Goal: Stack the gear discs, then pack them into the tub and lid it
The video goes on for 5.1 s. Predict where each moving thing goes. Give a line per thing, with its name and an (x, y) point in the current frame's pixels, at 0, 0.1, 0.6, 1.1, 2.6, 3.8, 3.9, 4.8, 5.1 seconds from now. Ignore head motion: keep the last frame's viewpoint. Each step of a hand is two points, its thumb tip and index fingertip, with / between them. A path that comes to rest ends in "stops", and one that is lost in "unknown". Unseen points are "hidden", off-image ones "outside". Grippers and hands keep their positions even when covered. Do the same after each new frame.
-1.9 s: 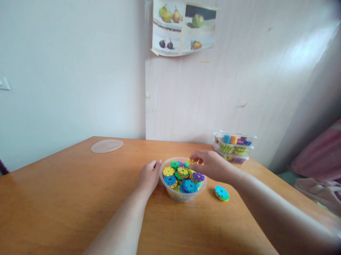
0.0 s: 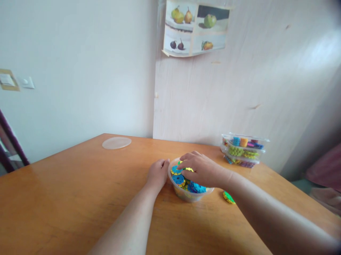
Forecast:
yellow gear disc: hidden hidden hidden hidden hidden (230, 195) (230, 195) (208, 178) (200, 183)
right hand: (184, 172)/(178, 171) (183, 174)/(177, 173) (184, 174)/(176, 172) (224, 182)/(223, 181) (229, 193)/(226, 184) (215, 170)/(213, 171) (222, 178)/(221, 178) (209, 187)/(209, 176) (215, 177)/(218, 177)

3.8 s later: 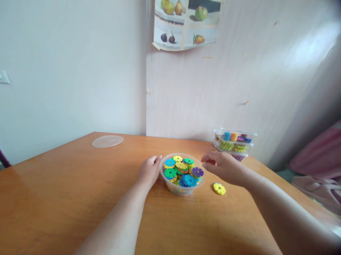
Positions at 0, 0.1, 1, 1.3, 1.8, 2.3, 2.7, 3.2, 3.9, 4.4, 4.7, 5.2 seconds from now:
yellow gear disc: (219, 188) (219, 188) (198, 172) (191, 178) stops
yellow gear disc: hidden hidden (219, 190) (219, 190) (218, 187) (213, 169) (183, 157) (168, 165) stops
blue gear disc: hidden hidden hidden hidden hidden (220, 190) (220, 190) (220, 190) (220, 188) (208, 162) (184, 154) (176, 160)
right hand: (205, 165)/(204, 166) (212, 172)/(212, 172) (198, 181)/(200, 170) (205, 171)/(209, 171) (220, 193)/(219, 188) (212, 173)/(214, 170) (181, 161)/(182, 156) (194, 160)/(196, 162) (224, 193)/(222, 187) (212, 159)/(213, 161) (189, 152)/(189, 152) (184, 164)/(179, 163)

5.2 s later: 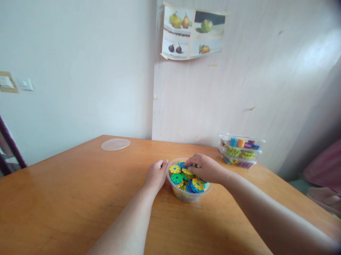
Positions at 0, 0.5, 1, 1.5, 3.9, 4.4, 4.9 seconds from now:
round clear plastic lid: (116, 145) (116, 145) (116, 145) (116, 145) (116, 145) (116, 144) (111, 157)
left hand: (168, 161)/(165, 172) (168, 161)/(165, 172) (168, 161)/(164, 171) (166, 160)/(163, 170) (128, 157)/(128, 160) (125, 152)/(124, 151) (121, 158)/(121, 158)
right hand: (191, 170)/(186, 168) (190, 171)/(185, 167) (190, 168)/(186, 166) (205, 169)/(203, 167) unknown

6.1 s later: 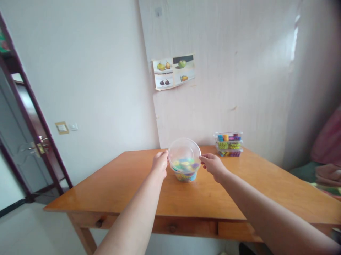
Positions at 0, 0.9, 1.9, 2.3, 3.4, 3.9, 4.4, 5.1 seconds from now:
round clear plastic lid: (184, 156) (185, 163) stops
left hand: (168, 151)/(169, 153) (168, 159)/(169, 161) (182, 157)/(182, 158) (179, 155)/(180, 157) (179, 157)/(178, 157) (178, 157)/(177, 161) (184, 156)/(184, 155) (190, 172)/(186, 157)
right hand: (200, 158)/(200, 160) (202, 158)/(202, 160) (190, 158)/(190, 158) (190, 157)/(189, 157) stops

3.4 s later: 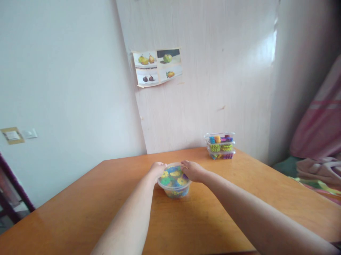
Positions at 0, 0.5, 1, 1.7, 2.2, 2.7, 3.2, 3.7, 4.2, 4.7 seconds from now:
round clear plastic tub: (175, 181) (175, 181) (175, 181) (175, 181) (175, 181) (175, 180) (181, 170) (210, 163) (229, 163) (224, 165)
round clear plastic lid: (174, 175) (175, 176) (175, 178) (176, 176) (176, 177) (175, 176) (181, 166) (210, 157) (229, 158) (223, 159)
left hand: (169, 165)/(167, 165) (167, 165)/(167, 170) (174, 166)/(174, 164) (182, 186)/(176, 165) (177, 172)/(173, 162) (158, 156)/(163, 157) (156, 158)/(161, 162) (168, 162)/(171, 167) (171, 164)/(172, 170) (173, 165)/(173, 172)
right hand: (182, 167)/(181, 164) (182, 168)/(181, 164) (181, 168)/(181, 163) (181, 167)/(181, 161) (183, 165)/(184, 163) (189, 170)/(191, 172) (196, 164)/(198, 165) (228, 159)/(231, 162) (245, 159)/(252, 162) (239, 159)/(245, 163)

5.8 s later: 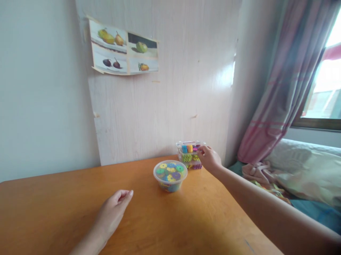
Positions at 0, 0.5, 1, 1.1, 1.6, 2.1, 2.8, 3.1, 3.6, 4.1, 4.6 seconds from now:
round clear plastic tub: (170, 177) (170, 177) (170, 177) (170, 177) (170, 177) (170, 177) (170, 177) (170, 177) (170, 177) (165, 172) (164, 160)
round clear plastic lid: (170, 171) (170, 171) (170, 171) (170, 171) (170, 171) (170, 171) (170, 171) (170, 171) (170, 171) (165, 167) (164, 156)
clear box of colorful blocks: (191, 148) (191, 148) (191, 148) (191, 147) (198, 146) (204, 168) (200, 173) stops
right hand: (198, 153)/(198, 151) (195, 146)/(194, 145) (195, 146)/(194, 145) (195, 146)/(195, 145) (205, 147)/(203, 146) (212, 171)/(210, 170) (207, 179)/(205, 177) (207, 179)/(204, 176) (199, 182)/(195, 174) (168, 179)/(167, 175) (166, 163)/(166, 163)

